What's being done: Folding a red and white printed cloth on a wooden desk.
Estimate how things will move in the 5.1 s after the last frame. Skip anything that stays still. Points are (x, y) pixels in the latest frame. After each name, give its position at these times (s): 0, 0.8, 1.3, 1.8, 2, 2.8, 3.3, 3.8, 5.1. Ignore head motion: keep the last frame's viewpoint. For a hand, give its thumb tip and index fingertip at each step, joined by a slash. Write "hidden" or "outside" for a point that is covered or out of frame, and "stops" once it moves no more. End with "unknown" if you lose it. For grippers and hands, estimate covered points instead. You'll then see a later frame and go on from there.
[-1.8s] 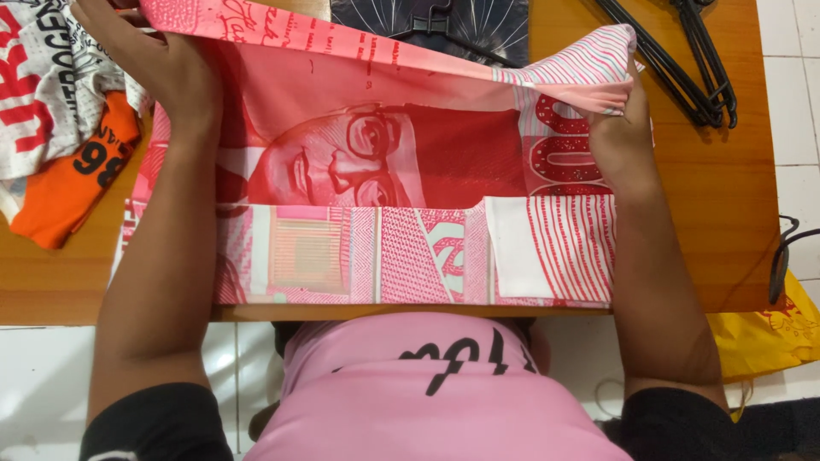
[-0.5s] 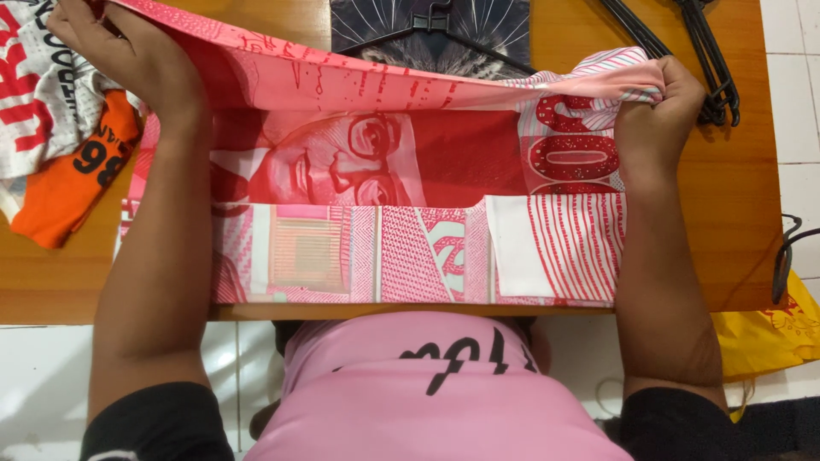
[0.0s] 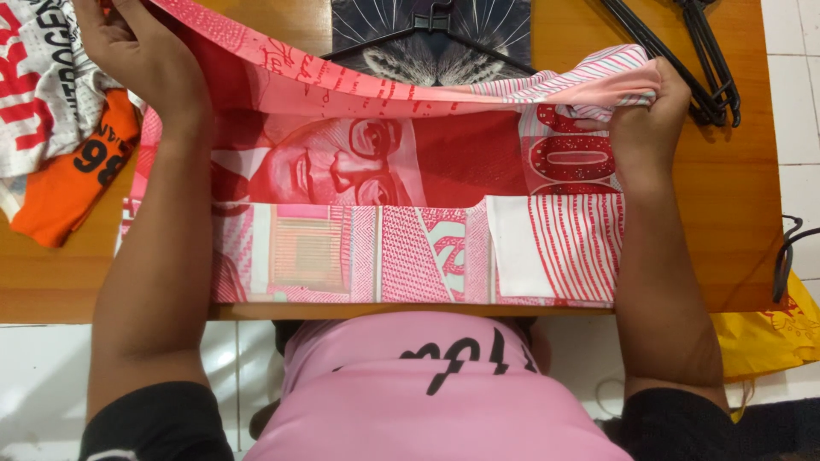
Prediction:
red and white banknote-print shirt: (387, 177) (386, 165) (386, 161) (387, 162) (386, 162) (387, 163) (386, 173) (382, 186) (383, 213)
left hand: outside outside (105, 10)/outside (110, 8)/outside (112, 8)/outside (98, 8)/outside (91, 2)/outside (126, 61)/(103, 77) (149, 153)/(150, 119)
right hand: (627, 80)/(622, 88) (638, 84)/(634, 59) (631, 71)/(622, 67) (626, 72)/(616, 65) (620, 75)/(611, 65) (610, 96)/(627, 39) (608, 83)/(607, 61) (606, 140)/(622, 121) (631, 133)/(649, 122)

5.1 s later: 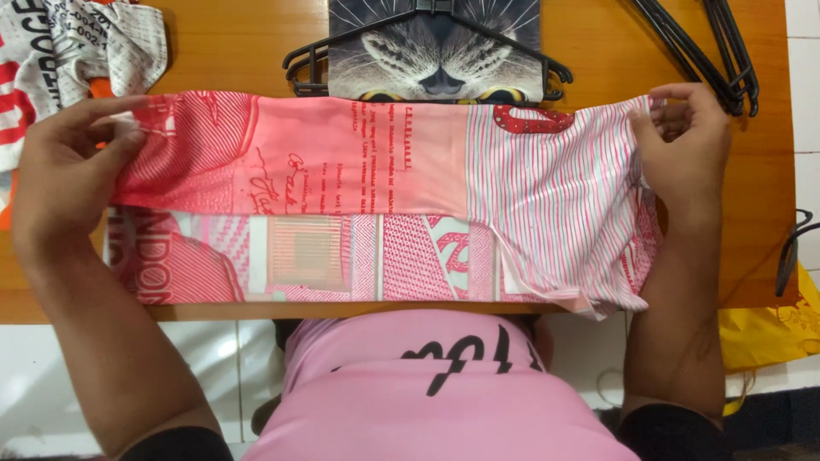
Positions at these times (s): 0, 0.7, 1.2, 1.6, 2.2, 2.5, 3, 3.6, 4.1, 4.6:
left hand: (140, 136)/(140, 100) (100, 121)/(72, 64) (107, 121)/(61, 54) (142, 127)/(119, 77) (163, 134)/(130, 87) (154, 135)/(111, 76) (151, 141)/(106, 81) (162, 147)/(119, 90) (153, 143)/(100, 76) (155, 141)/(111, 83)
right hand: (635, 116)/(653, 105) (700, 88)/(710, 80) (699, 89)/(710, 78) (655, 98)/(668, 89) (662, 101)/(659, 78) (674, 97)/(664, 86) (674, 98)/(672, 80) (660, 98)/(658, 94) (679, 86)/(683, 75) (665, 98)/(659, 91)

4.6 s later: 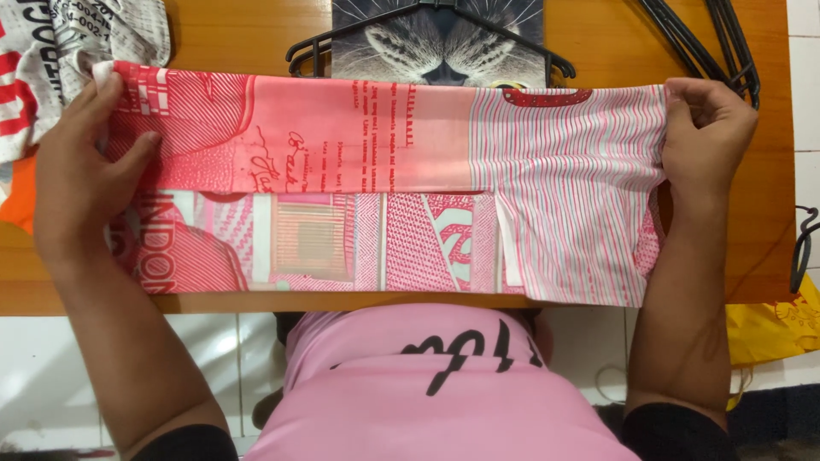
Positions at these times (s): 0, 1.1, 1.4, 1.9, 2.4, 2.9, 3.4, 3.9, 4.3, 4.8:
left hand: (158, 136)/(114, 76) (149, 131)/(130, 101) (159, 129)/(136, 89) (140, 122)/(120, 111) (101, 122)/(84, 85) (157, 126)/(99, 77) (227, 184)/(167, 72) (227, 185)/(175, 81) (227, 183)/(176, 84) (224, 171)/(176, 84)
right hand: (675, 97)/(670, 89) (666, 100)/(668, 96) (672, 108)/(671, 84) (675, 101)/(683, 76) (697, 103)/(691, 96) (687, 99)/(682, 94) (681, 105)/(684, 88) (673, 94)/(681, 85) (658, 106)/(664, 90) (647, 114)/(659, 89)

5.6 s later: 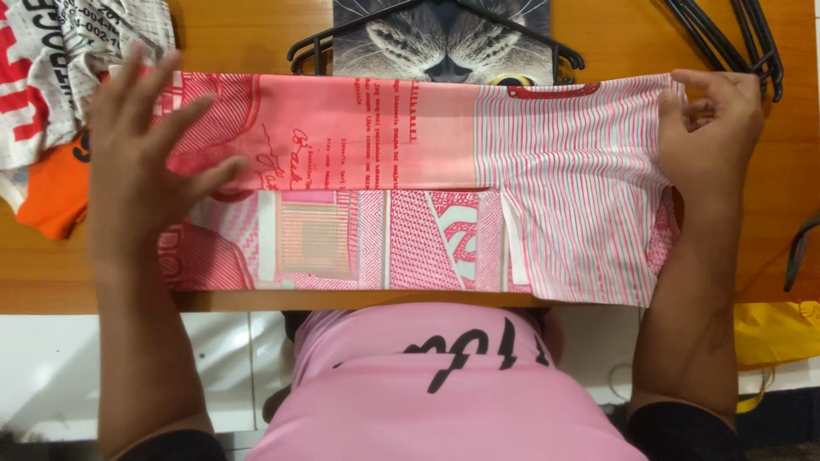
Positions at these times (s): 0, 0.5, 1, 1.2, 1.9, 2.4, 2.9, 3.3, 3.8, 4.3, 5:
left hand: (244, 163)/(206, 110) (504, 293)/(529, 274) (572, 216)/(576, 212) (552, 137)/(554, 148) (556, 179)/(567, 150) (536, 152)/(570, 104) (553, 183)/(580, 154) (547, 185)/(559, 166) (525, 170)/(553, 124) (520, 172)/(537, 110) (526, 168)/(544, 106)
right hand: (671, 99)/(678, 84) (657, 127)/(631, 126) (670, 150)/(611, 136) (661, 187)/(603, 145) (660, 127)/(645, 149) (624, 172)/(618, 132) (691, 128)/(690, 122) (653, 131)/(654, 122) (663, 102)/(662, 111) (654, 117)/(665, 120) (665, 111)/(672, 112)

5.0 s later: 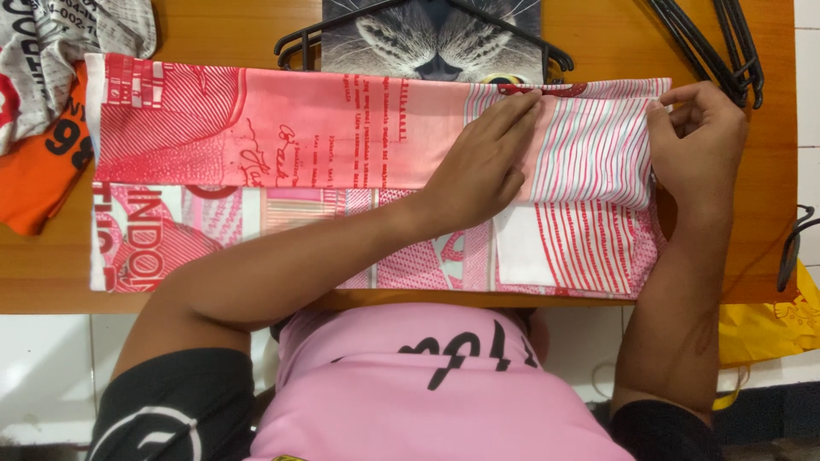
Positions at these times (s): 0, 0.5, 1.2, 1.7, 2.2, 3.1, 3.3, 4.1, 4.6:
left hand: (519, 165)/(538, 102) (513, 166)/(528, 97) (514, 166)/(529, 96) (539, 181)/(547, 129) (540, 189)/(544, 130) (543, 169)/(549, 157) (546, 175)/(545, 160) (547, 218)/(493, 200) (550, 206)/(494, 207)
right hand: (657, 109)/(663, 111) (653, 106)/(659, 109) (654, 101)/(657, 100) (661, 105)/(663, 85) (687, 97)/(696, 86) (594, 186)/(584, 158) (652, 146)/(629, 144) (643, 106)/(645, 97) (643, 115)/(646, 98)

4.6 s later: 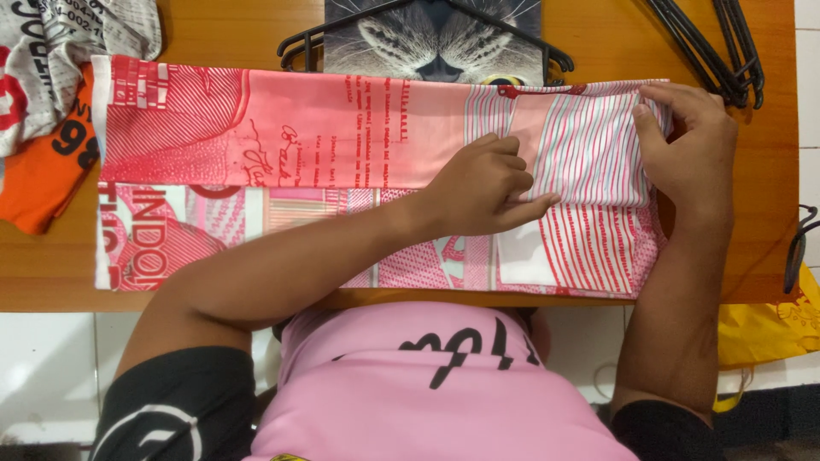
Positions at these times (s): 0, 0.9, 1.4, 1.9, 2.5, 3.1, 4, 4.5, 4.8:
red and white banknote-print shirt: (383, 186) (393, 181) (389, 188) (384, 190) (392, 192) (397, 189) (442, 187) stops
left hand: (551, 205)/(495, 207) (218, 184)/(183, 124) (217, 193)/(184, 136) (136, 191)/(103, 204) (122, 161)/(98, 138) (167, 182)/(149, 189) (251, 178)/(256, 122) (277, 186)/(279, 141) (270, 216)/(245, 132)
right hand: (644, 114)/(648, 96) (557, 182)/(579, 133) (552, 194)/(582, 141) (547, 195)/(581, 145) (564, 163)/(584, 124) (588, 146)/(619, 97) (590, 151)/(623, 104) stops

